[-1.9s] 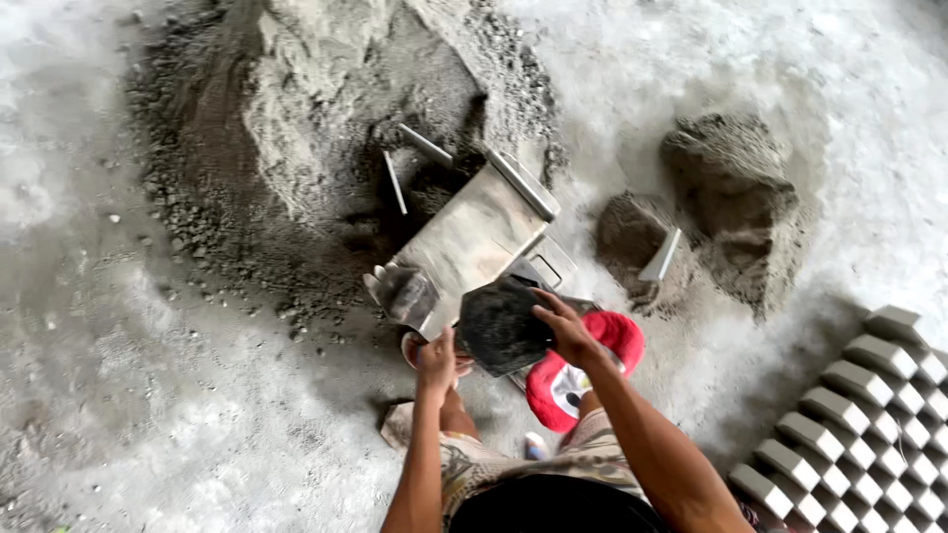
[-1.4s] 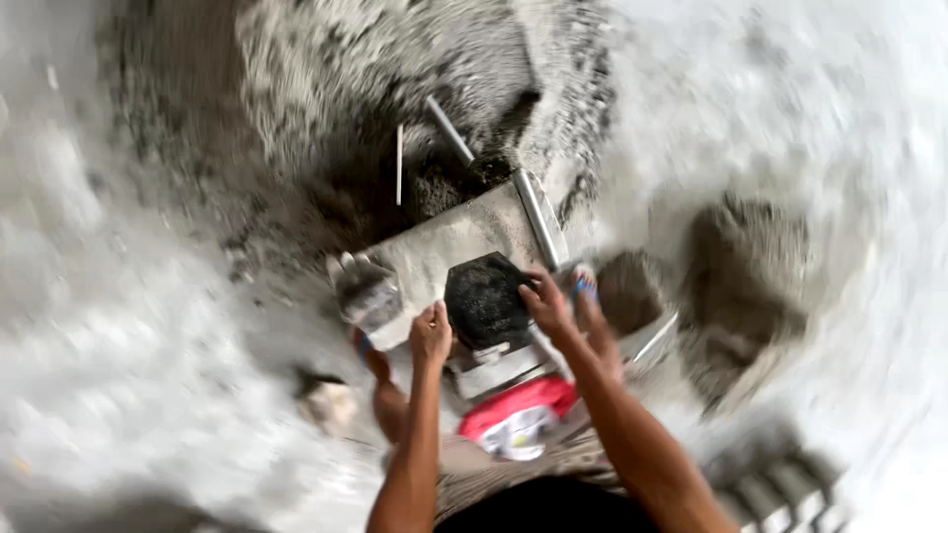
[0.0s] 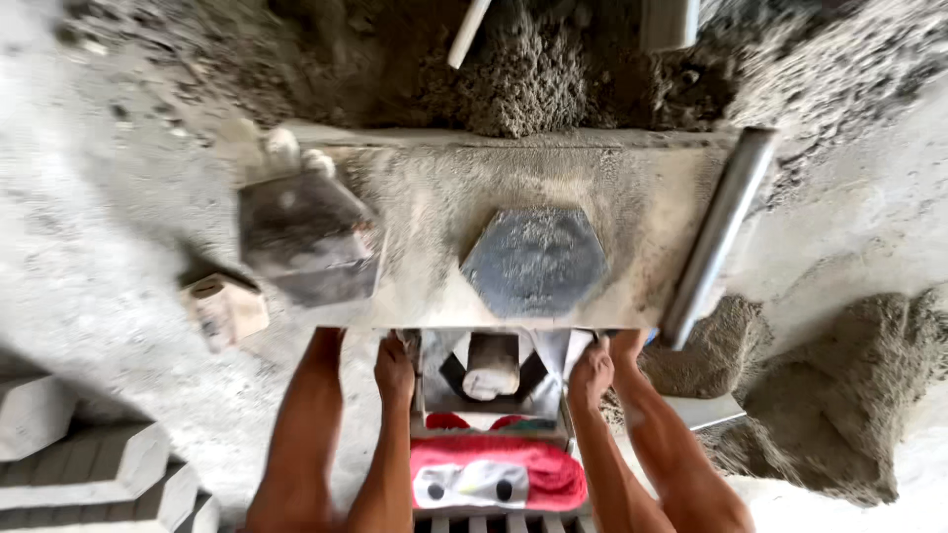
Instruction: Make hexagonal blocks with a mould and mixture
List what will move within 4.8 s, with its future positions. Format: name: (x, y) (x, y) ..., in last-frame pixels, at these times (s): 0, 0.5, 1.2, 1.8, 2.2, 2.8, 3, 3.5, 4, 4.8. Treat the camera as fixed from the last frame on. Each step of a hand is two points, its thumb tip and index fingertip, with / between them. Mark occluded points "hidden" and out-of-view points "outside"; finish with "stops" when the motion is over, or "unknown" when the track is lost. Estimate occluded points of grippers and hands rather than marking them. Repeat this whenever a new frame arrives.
square metal mould with hexagonal cavity: (492, 370) (537, 290) (520, 253) stops
thin pale metal scraper plate: (470, 33) (470, 33) (470, 33) (470, 33) (470, 33) (470, 33) (470, 33) outside outside outside
grey metal scraper plate: (670, 24) (670, 24) (670, 24) (670, 24) (670, 24) (670, 24) (670, 24) outside outside outside
left hand: (376, 328)/(369, 323) (378, 277)/(380, 272) (439, 272)/(395, 243) (480, 342)/(427, 315) (486, 319)/(433, 290) (536, 397)/(505, 323) (550, 333)/(575, 291) (489, 19)/outside outside outside
right hand: (581, 360)/(585, 361) (714, 274)/(670, 300) (683, 217)/(658, 232) (557, 340)/(598, 302) (563, 330)/(608, 283) (574, 317)/(600, 265) (724, 381)/(653, 301) (671, 39)/outside outside outside

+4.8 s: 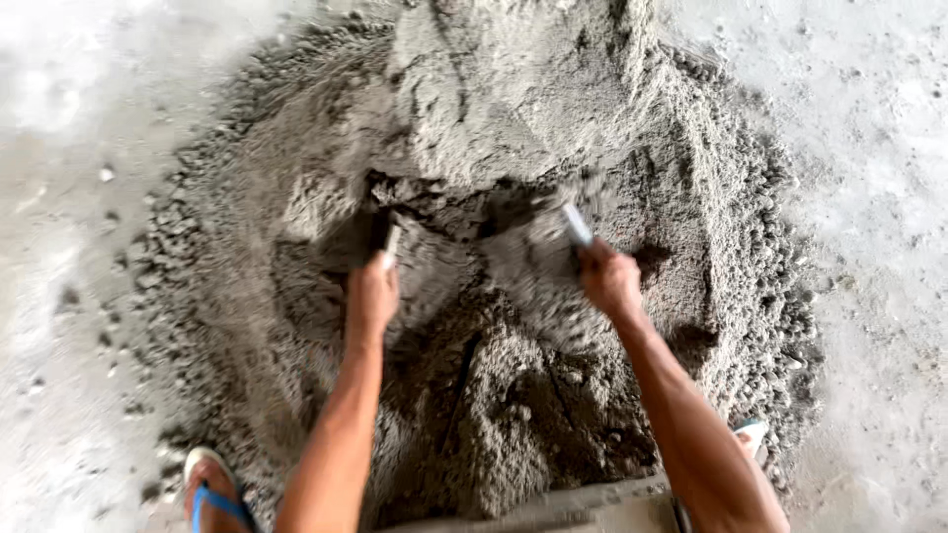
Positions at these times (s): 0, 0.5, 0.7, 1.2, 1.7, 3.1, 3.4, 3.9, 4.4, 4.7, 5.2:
thin pale metal scraper plate: (388, 255) (393, 395) (416, 403) (396, 415) outside outside outside outside outside outside outside
grey metal scraper plate: (578, 234) (549, 320) (550, 364) (610, 371) outside outside outside outside outside outside outside
left hand: (393, 264)/(387, 257) (400, 378)/(392, 372) (419, 392)/(423, 382) (410, 434)/(399, 406) outside outside outside outside outside outside outside
right hand: (578, 250)/(587, 245) (551, 339)/(560, 351) (547, 390)/(546, 370) (590, 401)/(591, 384) outside outside outside outside outside outside outside

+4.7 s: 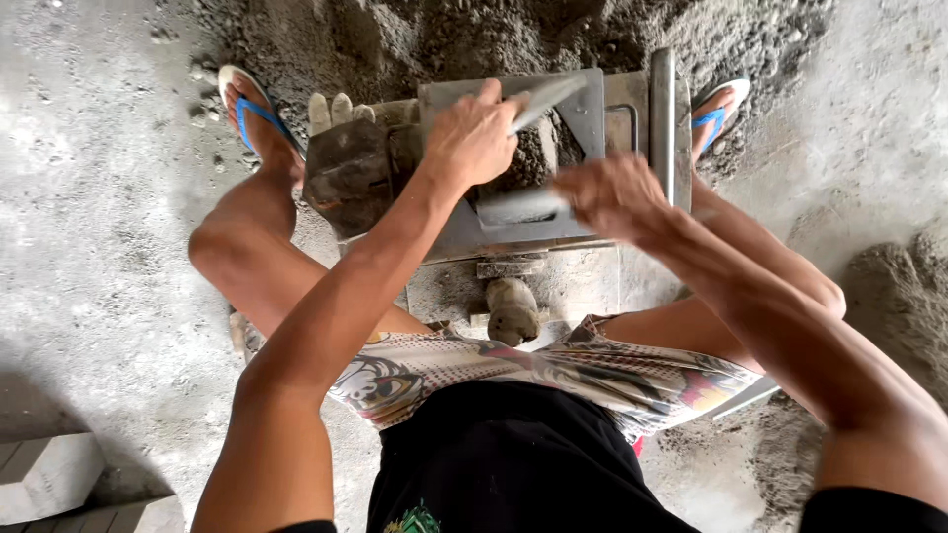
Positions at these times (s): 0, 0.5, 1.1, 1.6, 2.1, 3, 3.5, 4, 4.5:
thin pale metal scraper plate: (530, 107) (362, 107) outside outside (478, 2) (453, 37) stops
grey metal scraper plate: (521, 206) (694, 32) (654, 64) outside outside (559, 7) stops
light wooden hexagonal tamper: (244, 335) (244, 335) (244, 335) (244, 335) (244, 335) (219, 312) (523, 130) (538, 151) (539, 168)
steel pipe: (662, 130) (662, 130) (662, 130) (662, 130) hidden hidden (670, 139) (668, 157) (685, 239)
left hand: (505, 125)/(529, 88) (362, 129)/(350, 91) outside (486, 18)/outside (203, 159)/(169, 139) (229, 320)/(185, 310) (565, 131)/(542, 71) (581, 181)/(562, 117) (550, 193)/(546, 97)
right hand: (588, 190)/(558, 210) (680, 83)/(671, 39) (648, 85)/(644, 104) outside (297, 98)/(292, 81) (337, 175)/(304, 162) (664, 118)/(684, 98) (662, 137)/(685, 117) (733, 179)/(740, 157)

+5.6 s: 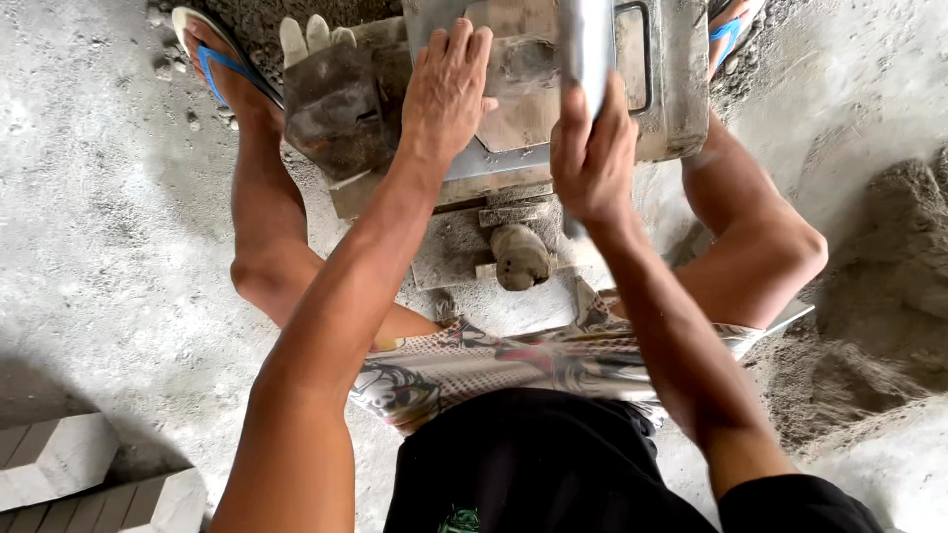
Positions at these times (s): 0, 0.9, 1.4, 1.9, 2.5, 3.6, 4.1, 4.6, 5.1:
light wooden hexagonal tamper: (511, 77) (525, 68) (484, 72) (180, 258) (249, 277) stops
steel pipe: (587, 67) (628, 13) (650, 78) stops
wide light-grey metal scraper plate: hidden hidden hidden hidden hidden outside (788, 367) (720, 319) outside
left hand: (485, 96)/(478, 41) (542, 102)/(520, 25) (488, 59)/(485, 2) (214, 247)/(141, 231) (211, 97)/(171, 67) outside (905, 304)/(895, 291) (891, 265)/(878, 251) outside
right hand: (568, 98)/(555, 78) (642, 60)/(653, 48) (542, 66)/outside (180, 222)/(101, 233) (380, 75)/(366, 49) (893, 294)/(909, 304) (718, 358)/(723, 359) (674, 306)/(673, 307) (818, 330)/(814, 338)

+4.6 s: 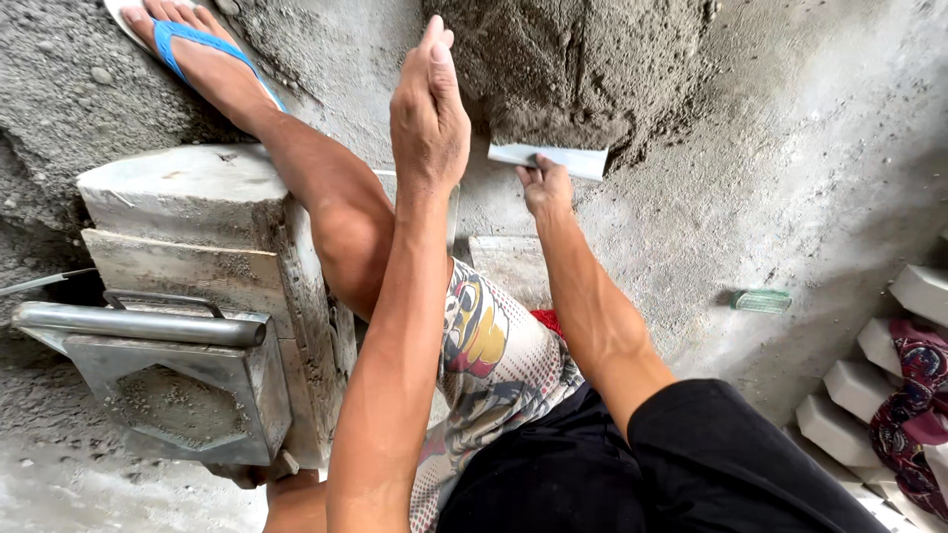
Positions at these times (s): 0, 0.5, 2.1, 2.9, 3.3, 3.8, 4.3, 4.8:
wide light-grey metal scraper plate: (548, 157) (585, 88) outside (58, 474) (52, 476) outside (112, 447) (112, 432)
left hand: (436, 58)/(436, 17) (362, 90)/(367, 24) outside (155, 459)/(122, 463) (153, 458)/(117, 463) (165, 531)/(131, 524) (174, 468)/(138, 469) (171, 473)/(137, 471)
right hand: (539, 159)/(543, 156) (579, 84)/(601, 78) (33, 422)/(51, 434) (37, 366)/outside (77, 336)/(46, 358) (139, 444)/(114, 448) (133, 356)/(104, 342) (123, 351)/(140, 345)

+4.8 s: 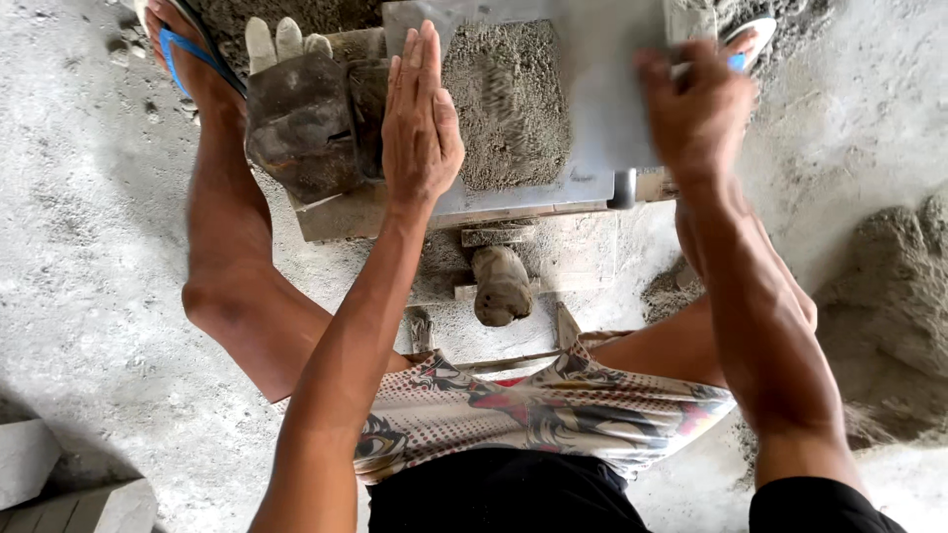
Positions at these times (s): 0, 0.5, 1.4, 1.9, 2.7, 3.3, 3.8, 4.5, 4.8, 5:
steel pipe: (624, 188) (624, 188) (624, 188) (624, 188) (624, 188) (624, 188) (647, 45) (644, 130) (766, 70) (661, 77)
wide light-grey metal scraper plate: (615, 81) (624, 84) (762, 349) (785, 349) stops
dark hexagonal press with handle: (304, 126) (304, 126) (304, 126) (304, 126) (312, 113) (276, 90) (541, 83) (533, 96) (533, 101) (524, 94)
left hand: (443, 92)/(435, 38) (402, 120)/(400, 57) (882, 347)/(893, 325) (888, 89)/(922, 19) (362, 130)/(317, 78) (330, 102)/(279, 66) (574, 126)/(549, 61) (583, 118)/(571, 20) (572, 127)/(561, 44) (500, 97)/(460, 32)
right hand: (641, 66)/(654, 91) (646, 68)/(649, 85) (774, 344)/(800, 341) outside (397, 70)/(379, 41) (691, 98)/(703, 68) (670, 112)/(675, 102) (651, 161)/(663, 142) (730, 109)/(707, 101) (620, 139)/(616, 166)

